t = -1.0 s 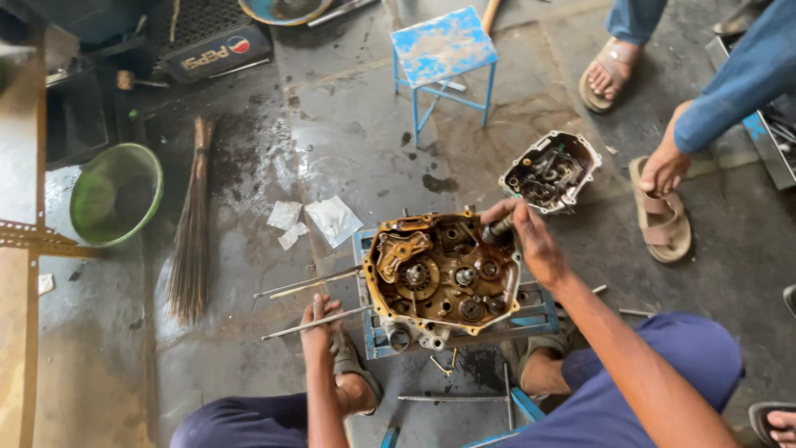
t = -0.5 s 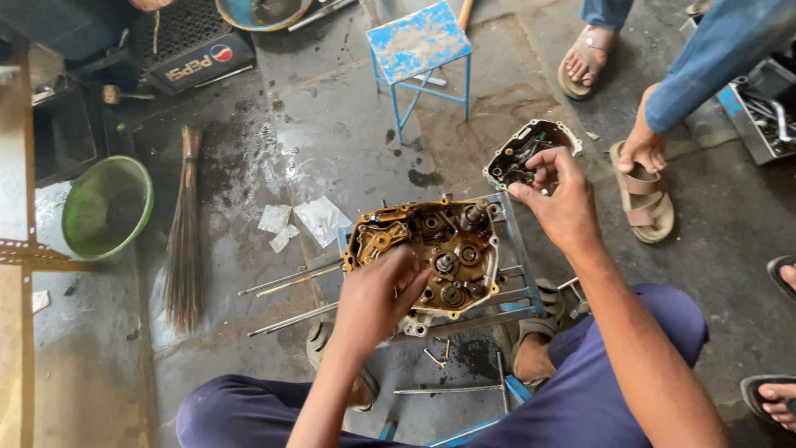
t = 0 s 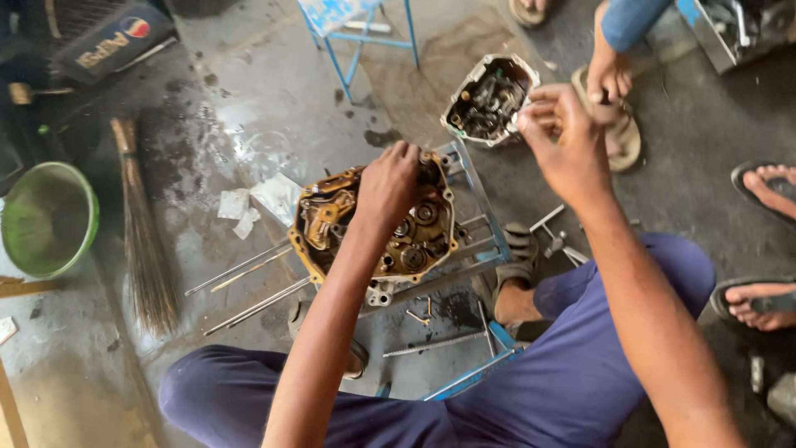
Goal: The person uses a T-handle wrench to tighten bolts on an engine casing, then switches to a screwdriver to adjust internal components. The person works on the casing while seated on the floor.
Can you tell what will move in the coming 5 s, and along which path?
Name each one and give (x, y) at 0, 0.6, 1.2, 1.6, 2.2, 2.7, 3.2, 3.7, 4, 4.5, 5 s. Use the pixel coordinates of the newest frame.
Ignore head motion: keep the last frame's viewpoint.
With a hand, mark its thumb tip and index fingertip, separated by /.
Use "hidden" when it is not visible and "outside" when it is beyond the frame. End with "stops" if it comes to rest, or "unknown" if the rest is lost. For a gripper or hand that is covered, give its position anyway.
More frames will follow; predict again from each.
open engine casing with long studs: (373, 228) (374, 229) (373, 241) (374, 236) (391, 221) (394, 218) (397, 220) (396, 220) (403, 218) (395, 220) (390, 220)
small metal ring spanner: hidden hidden hidden (517, 180) (470, 191) (474, 180) (478, 170) (469, 166) (482, 187) stops
left hand: (431, 193)/(413, 157) (427, 195)/(420, 163) (436, 214)/(422, 181) (432, 204)/(425, 160) (439, 183)/(439, 152) (436, 179)/(444, 147) (433, 181)/(448, 144) (432, 182)/(446, 147) (440, 179)/(452, 144) (428, 184)/(445, 147) (430, 181)/(442, 147)
right hand: (517, 124)/(527, 102) (529, 168)/(533, 165) (422, 227)/(420, 215) (509, 174)/(516, 168) (479, 198)/(483, 186) (460, 171)/(476, 168) (484, 181)/(494, 175) (478, 206)/(484, 197) (479, 191)/(490, 191) (490, 181)/(489, 175) (500, 187)/(488, 189)

